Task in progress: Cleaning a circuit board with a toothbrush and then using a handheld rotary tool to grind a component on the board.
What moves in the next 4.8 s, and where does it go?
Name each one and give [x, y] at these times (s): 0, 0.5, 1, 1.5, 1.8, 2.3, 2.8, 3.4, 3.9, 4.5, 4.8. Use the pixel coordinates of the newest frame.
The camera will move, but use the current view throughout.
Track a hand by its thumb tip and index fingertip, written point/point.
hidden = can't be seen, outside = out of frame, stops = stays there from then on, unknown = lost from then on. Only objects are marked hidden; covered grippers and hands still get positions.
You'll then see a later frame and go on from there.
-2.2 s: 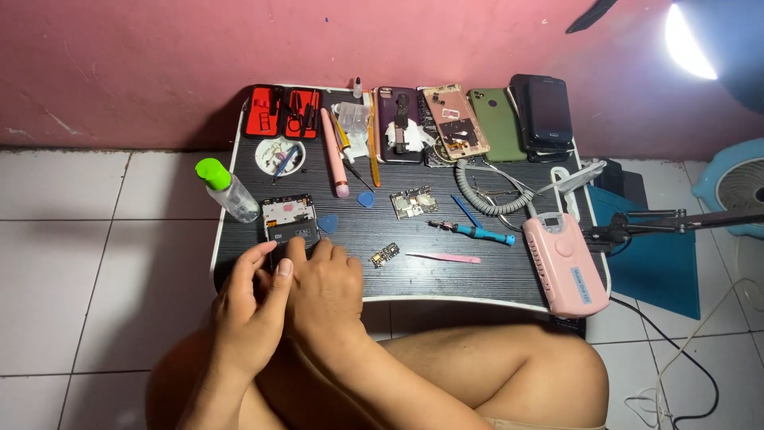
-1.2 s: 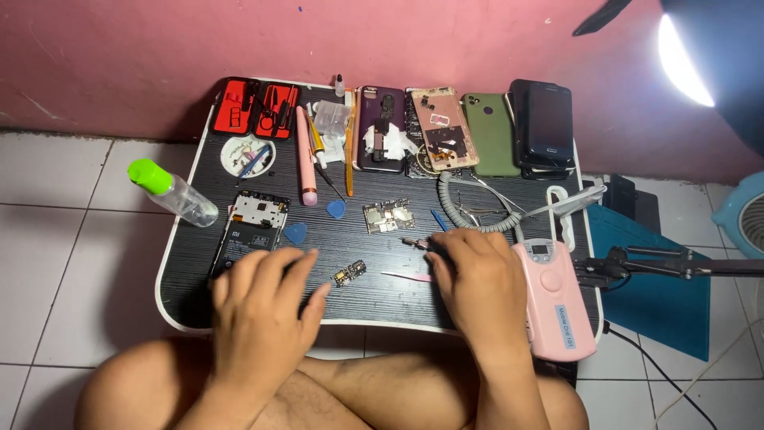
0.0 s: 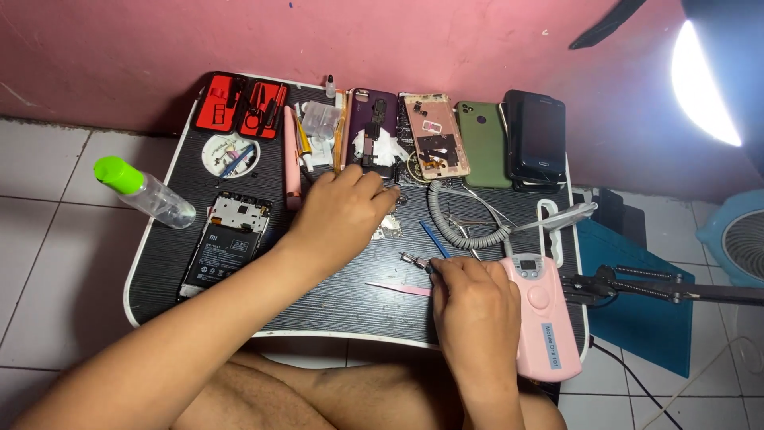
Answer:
silver phone mainboard: [386, 227] [365, 251] [361, 275] stops
pink tweezers: [403, 288] [396, 284] [409, 252] [406, 244] [403, 250] [340, 288] [280, 268] [333, 235] [326, 239] stops
blue precision screwdriver: [418, 262] [422, 261] [423, 246] [424, 231] [426, 234] [448, 259] stops
left hand: [373, 201]/[394, 190] [361, 270]/[365, 222] [315, 182]/[286, 154] [388, 233]/[388, 202] [400, 223]/[407, 223] [342, 308]/[344, 287] [274, 280]/[256, 287] [329, 242]/[310, 246] [284, 196]/[288, 200] [160, 198]/[35, 127] [162, 184]/[121, 142]
right hand: [438, 279]/[434, 260] [411, 296]/[419, 288] [418, 275]/[420, 254] [409, 271]/[410, 250] [407, 275]/[407, 254] [342, 307]/[340, 300] [323, 306]/[319, 298] [338, 290]/[349, 286] [372, 196]/[375, 183] [394, 154]/[396, 148] [341, 178]/[351, 173]

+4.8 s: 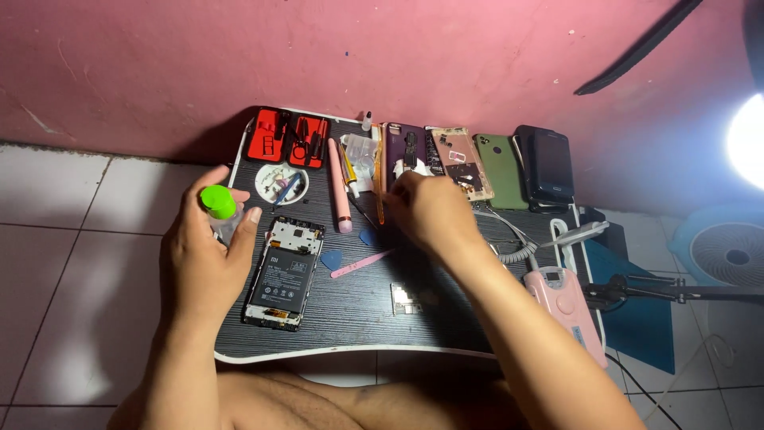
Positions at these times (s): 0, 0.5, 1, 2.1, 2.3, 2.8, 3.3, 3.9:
silver phone mainboard: [414, 299] [414, 299] [414, 299] [414, 299] [414, 299] [414, 299] [414, 299] [432, 293]
orange toothbrush: [378, 179] [396, 157] [419, 258] [429, 294] [436, 297] [475, 261] [466, 273] [439, 275]
clear bottle with green cap: [223, 217] [278, 235] [357, 264] [367, 259] [376, 269] [358, 254] [241, 183] [248, 178]
left hand: [251, 211]/[221, 173] [299, 235]/[275, 188] [380, 273]/[382, 239] [381, 269]/[382, 238] [388, 278]/[394, 246] [375, 257]/[377, 233] [247, 182]/[202, 132] [326, 252]/[301, 205]
right hand: [392, 202]/[398, 197] [406, 179]/[407, 151] [454, 307]/[440, 299] [462, 317]/[440, 306] [461, 318]/[441, 306] [501, 308]/[485, 292] [462, 310]/[476, 333] [434, 312]/[463, 304]

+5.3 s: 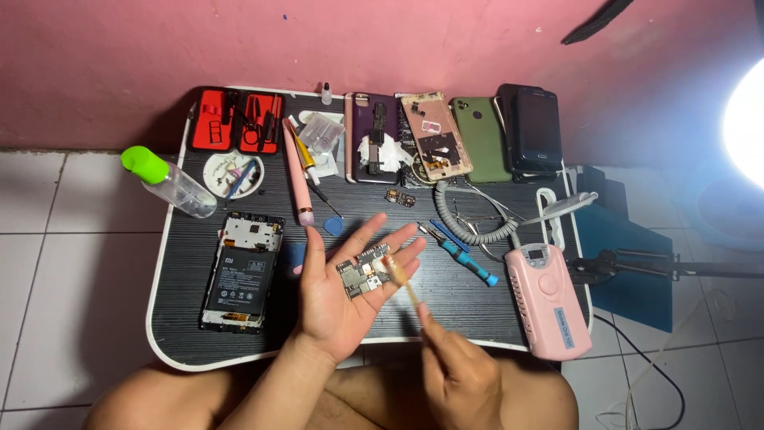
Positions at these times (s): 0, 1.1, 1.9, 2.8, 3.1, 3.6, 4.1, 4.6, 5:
orange toothbrush: [407, 288] [392, 285] [389, 288] [394, 296] [373, 319] [387, 300] [406, 279] [376, 300] [386, 307]
left hand: [310, 226]/[386, 217] [305, 228]/[386, 216] [295, 232]/[394, 223] [278, 231]/[381, 212] [278, 232]/[382, 214] [272, 233]/[375, 210] [290, 233]/[398, 233] [288, 230]/[390, 223] [273, 235]/[380, 218]
right hand: [432, 340]/[426, 311] [414, 332]/[402, 299] [417, 330]/[404, 301] [420, 341]/[412, 313] [407, 361]/[391, 331] [416, 348]/[406, 320] [432, 323]/[422, 294] [402, 343]/[392, 313] [413, 352]/[403, 324]

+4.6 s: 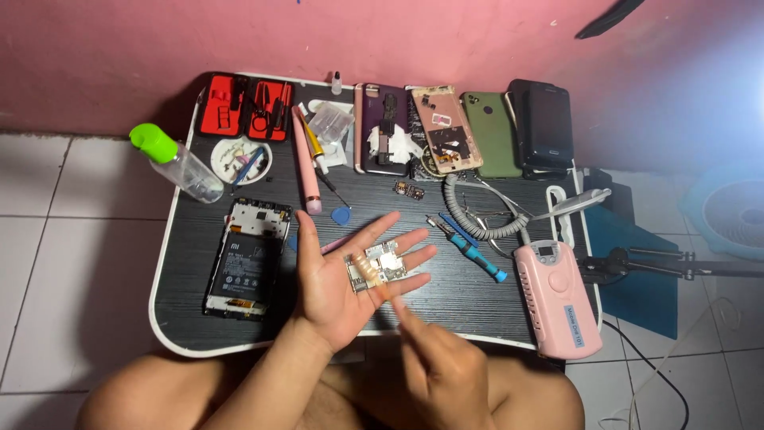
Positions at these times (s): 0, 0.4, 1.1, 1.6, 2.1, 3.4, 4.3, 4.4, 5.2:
silver phone mainboard: [375, 265] [371, 259] [377, 264] [370, 261] [367, 267] [373, 255] [366, 248] stops
orange toothbrush: [384, 291] [393, 299] [382, 295] [391, 286] [416, 288] [405, 258] [381, 275] [373, 288] [392, 279]
left hand: [298, 215]/[401, 214] [283, 220]/[391, 207] [290, 222]/[399, 204] [281, 220]/[392, 208] [289, 221]/[390, 211] [304, 206]/[390, 194] [286, 200]/[386, 192] [281, 202]/[378, 188] [275, 208]/[372, 189]
right hand: [409, 336]/[400, 305] [420, 346]/[411, 316] [408, 338]/[399, 306] [419, 334]/[409, 302] [438, 338]/[432, 306] [425, 308]/[417, 272] [407, 328]/[398, 292] [407, 336]/[393, 303] [417, 332]/[407, 296]

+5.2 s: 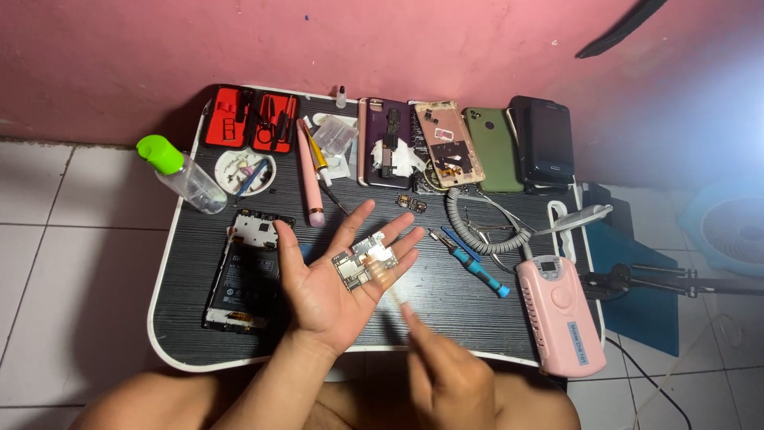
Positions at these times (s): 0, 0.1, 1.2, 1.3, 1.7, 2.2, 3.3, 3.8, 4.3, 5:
silver phone mainboard: [364, 260] [364, 261] [359, 262] [359, 263] [371, 275] [365, 272] [402, 272] [392, 273] [389, 285] [371, 285]
orange toothbrush: [393, 294] [398, 286] [386, 307] [403, 288] [404, 280] [435, 270] [378, 301] [432, 240] [407, 228] [374, 207]
left hand: [277, 222]/[374, 203] [277, 222]/[373, 205] [272, 221]/[372, 204] [275, 219]/[374, 206] [296, 222]/[395, 217] [309, 217]/[389, 214] [265, 238]/[318, 204] [396, 309]/[363, 248] [385, 318]/[379, 277] [376, 308]/[378, 272]
right hand: [418, 348]/[408, 311] [425, 338]/[415, 299] [413, 355]/[404, 322] [424, 345]/[420, 308] [421, 327]/[417, 295] [450, 319]/[450, 289] [410, 300]/[412, 308] [414, 276]/[423, 296] [427, 262]/[432, 267] [385, 202]/[390, 192]

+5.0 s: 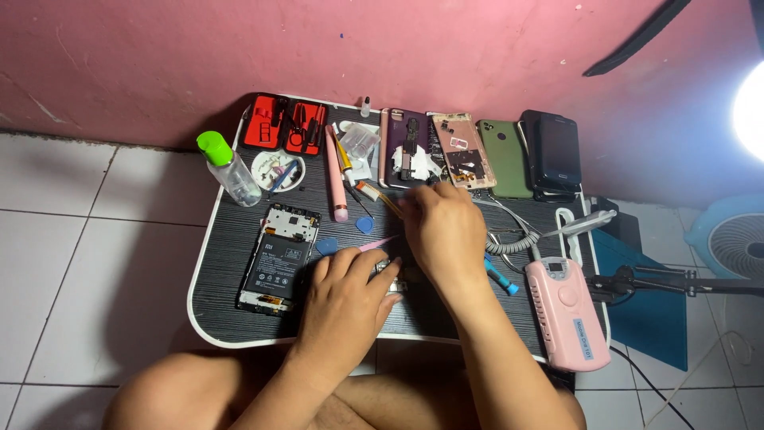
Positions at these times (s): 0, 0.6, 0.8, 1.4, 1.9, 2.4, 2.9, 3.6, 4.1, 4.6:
silver phone mainboard: [389, 277] [409, 280] stops
tiny dropper bottle with black cap: [365, 106] [366, 103] [404, 137] [446, 284] [443, 282] [442, 261] [421, 259] [399, 273] [423, 242] [372, 106]
right hand: [405, 200]/[410, 192] [361, 109]/[366, 102] [404, 145]/[405, 139] [454, 295]/[448, 283] [449, 294]/[444, 282] [447, 273]/[443, 263] [429, 269]/[423, 257] [410, 287]/[403, 276] [424, 248]/[423, 233] [365, 110]/[368, 103]

